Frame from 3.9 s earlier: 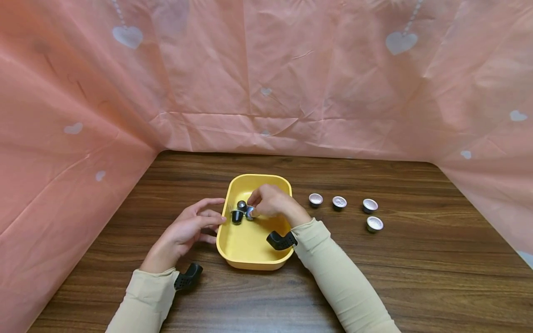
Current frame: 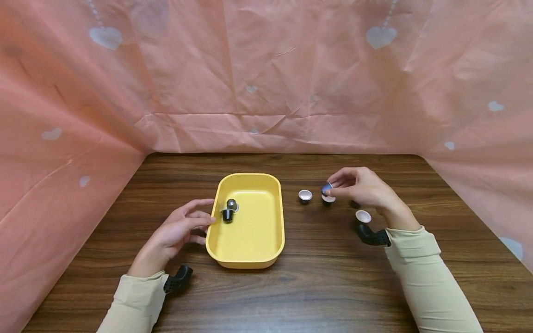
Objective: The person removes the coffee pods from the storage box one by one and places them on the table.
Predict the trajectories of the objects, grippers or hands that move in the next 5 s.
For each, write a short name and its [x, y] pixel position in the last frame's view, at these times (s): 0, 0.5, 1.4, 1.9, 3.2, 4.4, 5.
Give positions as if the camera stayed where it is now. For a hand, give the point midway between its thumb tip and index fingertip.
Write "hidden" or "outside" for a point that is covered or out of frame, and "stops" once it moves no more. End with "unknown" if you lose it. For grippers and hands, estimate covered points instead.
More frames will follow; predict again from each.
blue coffee pod: [326, 189] [332, 198] [333, 210] stops
right hand: [330, 188] [337, 198] [336, 214] [336, 213] [297, 195] [236, 184] [235, 189]

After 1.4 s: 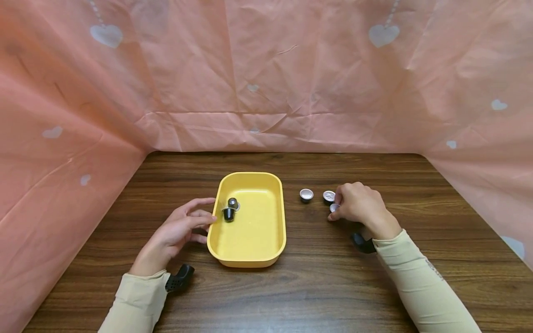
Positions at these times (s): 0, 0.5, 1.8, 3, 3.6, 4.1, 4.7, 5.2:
right hand: [338, 213] [337, 212] [298, 194] [238, 183] [237, 188] [233, 195] [232, 201] [231, 202]

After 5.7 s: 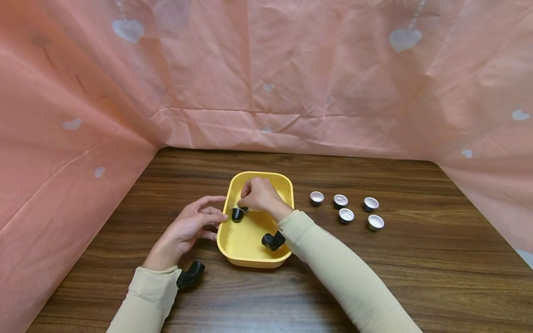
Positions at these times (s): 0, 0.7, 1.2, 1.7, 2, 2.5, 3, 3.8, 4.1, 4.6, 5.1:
dark gray coffee pod: [244, 207] [244, 207] [245, 201] [245, 198] [244, 199] [242, 195] [240, 187] [254, 178] [272, 177] [305, 178] [319, 182]
right hand: [246, 202] [247, 201] [251, 194] [249, 195] [248, 199] [245, 195] [241, 188] [256, 180] [273, 179] [306, 180] [319, 184]

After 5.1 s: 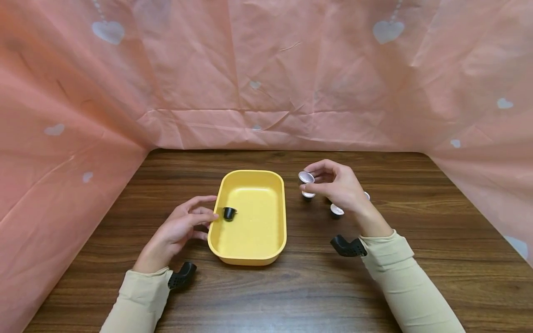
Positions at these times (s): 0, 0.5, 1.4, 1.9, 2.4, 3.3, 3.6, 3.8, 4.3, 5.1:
dark gray coffee pod: [306, 179] [319, 180] [310, 204] [309, 208] [310, 210] stops
right hand: [308, 180] [320, 182] [314, 207] [313, 211] [314, 213] [312, 199] [317, 186] [317, 185] [282, 191] [254, 192]

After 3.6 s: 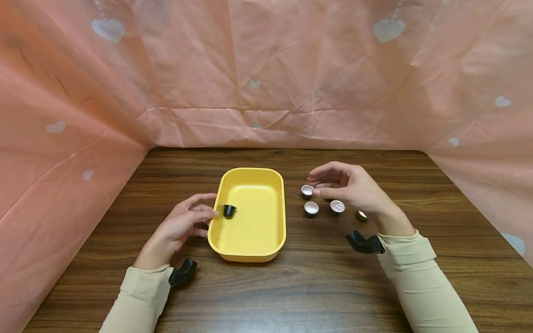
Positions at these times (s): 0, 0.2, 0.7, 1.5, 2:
right hand: [317, 184] [317, 183] [282, 189] [254, 190] [239, 186]

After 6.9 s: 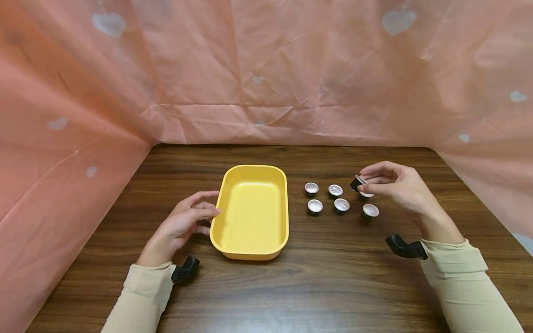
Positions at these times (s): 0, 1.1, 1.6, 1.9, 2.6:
black coffee pod: [357, 183] [388, 191] [386, 202] stops
right hand: [364, 181] [393, 189] [390, 203] stops

